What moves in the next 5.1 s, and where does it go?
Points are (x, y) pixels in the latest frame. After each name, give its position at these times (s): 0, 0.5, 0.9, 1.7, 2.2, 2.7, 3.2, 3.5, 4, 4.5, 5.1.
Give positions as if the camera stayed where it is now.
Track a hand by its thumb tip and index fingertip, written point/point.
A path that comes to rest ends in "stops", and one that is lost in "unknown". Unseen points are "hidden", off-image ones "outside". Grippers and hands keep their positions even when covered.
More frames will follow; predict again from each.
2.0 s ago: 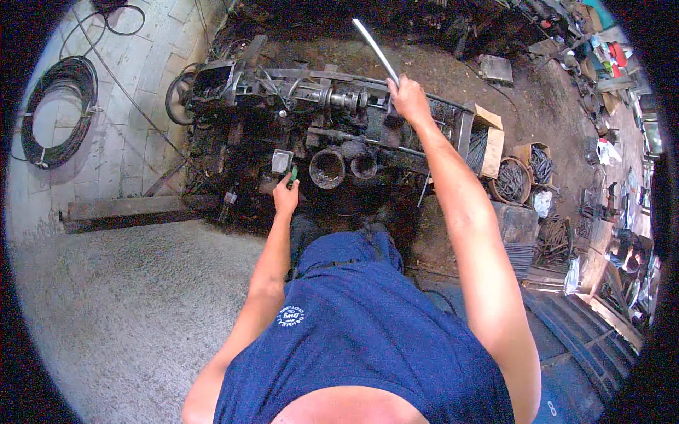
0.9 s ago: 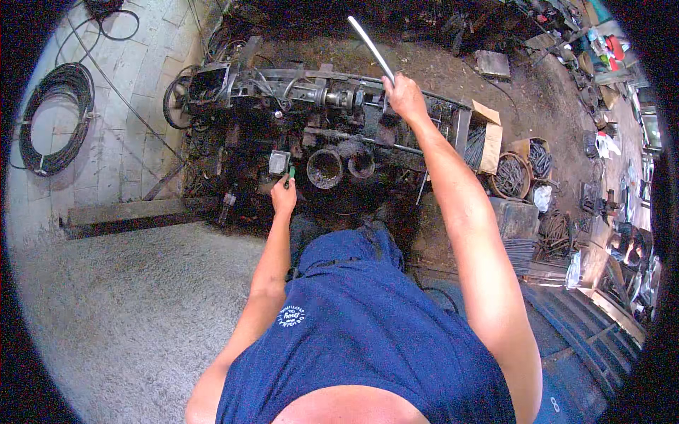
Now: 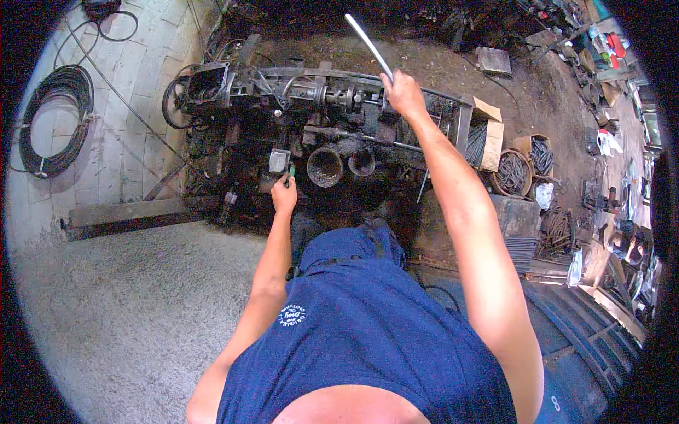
thin metal rod: (423, 183) (423, 183) (423, 183) (423, 183) (423, 170) (397, 212) (270, 151) (212, 123) (218, 103) (222, 75) (231, 73)
black spoked flywheel: (179, 100) (179, 100) (179, 100) (179, 100) (179, 100) (179, 100) (176, 102) (193, 97) (193, 96) (191, 87) (177, 88)
long silver handle bar: (396, 84) (396, 83) (394, 83) (187, 46) stops
left hand: (292, 177)/(287, 173) (292, 178)/(286, 177) (292, 184)/(288, 186) (299, 195)/(286, 187) (263, 198)/(259, 184) (206, 170)/(206, 159) (172, 104)/(166, 103) (179, 83)/(189, 96) (173, 92)/(186, 103) (184, 74)/(191, 89) (175, 75)/(176, 93)
right hand: (383, 75)/(394, 81) (383, 76)/(394, 81) (382, 76)/(394, 82) (382, 173)/(386, 167) (416, 182)/(416, 187) (383, 242)/(382, 244) (274, 158)/(275, 161) (217, 117)/(215, 123) (223, 110)/(222, 116) (230, 68)/(239, 65) (234, 70)/(248, 61)

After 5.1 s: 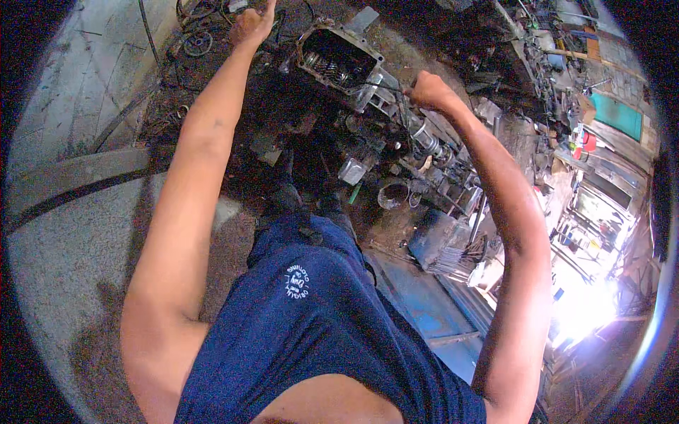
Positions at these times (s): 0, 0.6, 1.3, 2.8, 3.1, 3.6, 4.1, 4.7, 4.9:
thin metal rod: (401, 92) (398, 93) (393, 92) (404, 96) (396, 100) (402, 135) (425, 236) (438, 233) (442, 231)
black spoked flywheel: (265, 21) (265, 32) (263, 29) (275, 22) (268, 28) (252, 35) stops
left hand: outside/(256, 25) (245, 25)/(250, 44) (273, 6)/(252, 14) (288, 6)/(262, 15) (273, 14)/(255, 19) (275, 12)/outside (312, 127)/(298, 134) (339, 189)/(328, 185) (343, 185)/(337, 184)
right hand: (405, 92)/(418, 91) (411, 94)/(419, 94) (410, 95)/(414, 94) (408, 98)/(415, 100) (403, 105)/(412, 108) (406, 145)/(408, 147) (419, 255)/(414, 257) (439, 202)/(442, 203) (441, 201)/(442, 201)

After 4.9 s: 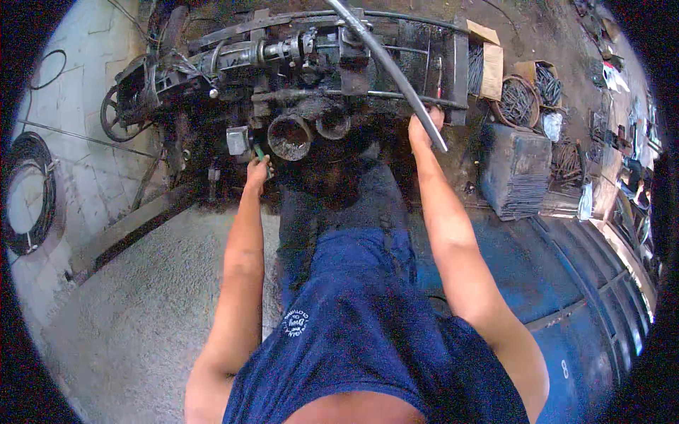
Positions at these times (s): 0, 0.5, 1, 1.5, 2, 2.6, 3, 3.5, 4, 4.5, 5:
thin metal rod: (410, 147) (415, 133) stops
green switch lever: (261, 156) (249, 156) (250, 155) (247, 153) stops
long silver handle bar: (386, 61) (372, 35) (358, 14) (353, 7) (355, 7) stops
left hand: (270, 155)/(269, 156) (253, 142)/(254, 143) (250, 145)/(252, 139) (252, 142)/(254, 143) stops
right hand: (420, 106)/(426, 106) (394, 52)/(398, 42) (339, 14)/(354, 12) (339, 15)/outside (342, 15)/(354, 5) (344, 15)/(357, 10) (347, 16)/(359, 10) stops

